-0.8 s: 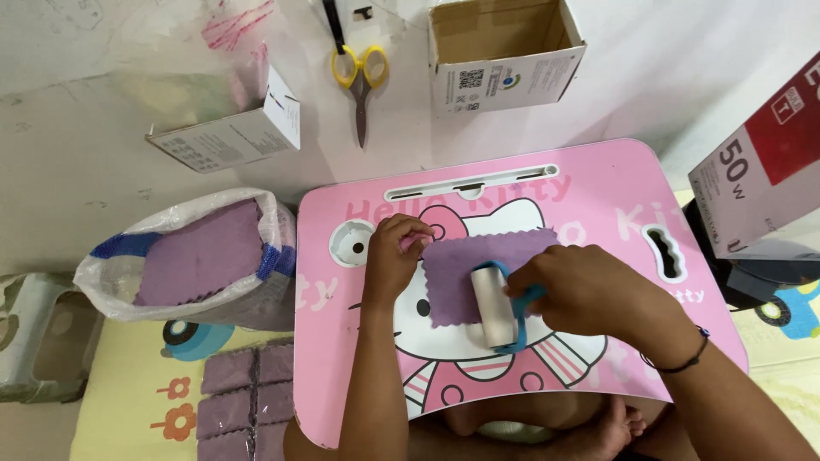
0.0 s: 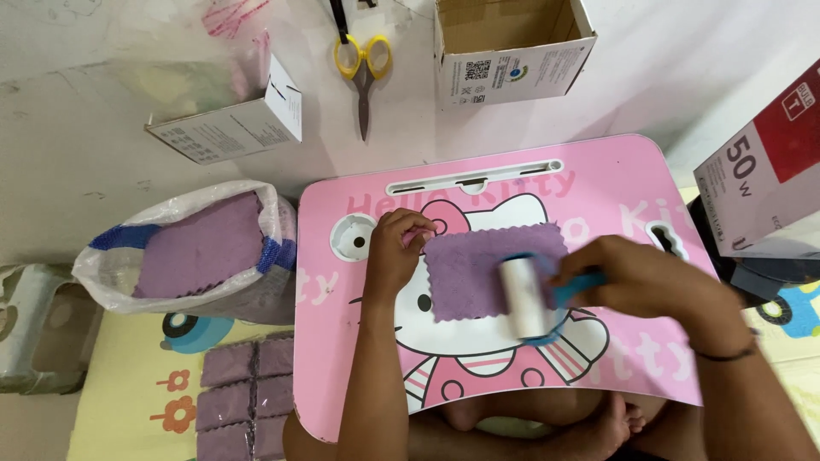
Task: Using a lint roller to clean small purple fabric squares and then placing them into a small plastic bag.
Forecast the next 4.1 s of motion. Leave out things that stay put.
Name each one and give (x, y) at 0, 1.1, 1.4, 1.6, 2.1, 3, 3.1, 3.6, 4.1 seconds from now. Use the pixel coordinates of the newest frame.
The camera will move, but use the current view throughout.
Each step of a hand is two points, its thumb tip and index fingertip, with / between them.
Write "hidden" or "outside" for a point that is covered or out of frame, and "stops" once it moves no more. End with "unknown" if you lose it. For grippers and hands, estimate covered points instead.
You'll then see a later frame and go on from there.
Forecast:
lint roller with blue handle: (529, 298) (485, 254) (436, 263) (451, 258) (588, 230) (576, 281) (578, 293) (580, 297) (550, 217)
left hand: (429, 235)/(435, 230) (407, 221)/(430, 213) (399, 217)/(421, 205) (420, 221)/(431, 214) (447, 238)/(443, 227) stops
right hand: (585, 305)/(560, 298) (515, 247)/(500, 243) (473, 253)/(452, 252) (490, 246)/(469, 247) (637, 227)/(617, 218) (582, 323)/(589, 293) (589, 337)/(595, 311) (592, 343)/(596, 318) (564, 251)/(564, 235)

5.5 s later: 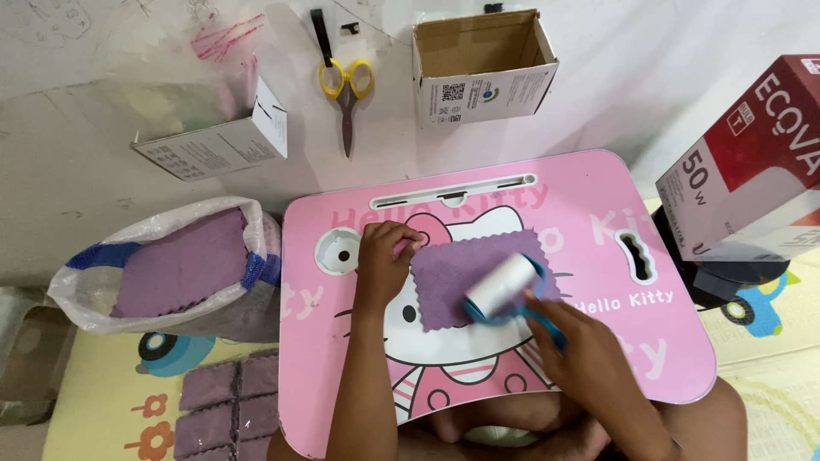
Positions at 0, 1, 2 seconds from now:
lint roller with blue handle: (506, 289) (463, 287) (476, 320)
left hand: (417, 246)/(421, 239) (402, 237)/(412, 231) (417, 266)/(424, 242)
right hand: (533, 331)/(526, 301) (495, 299)/(484, 296) (509, 349)/(496, 319)

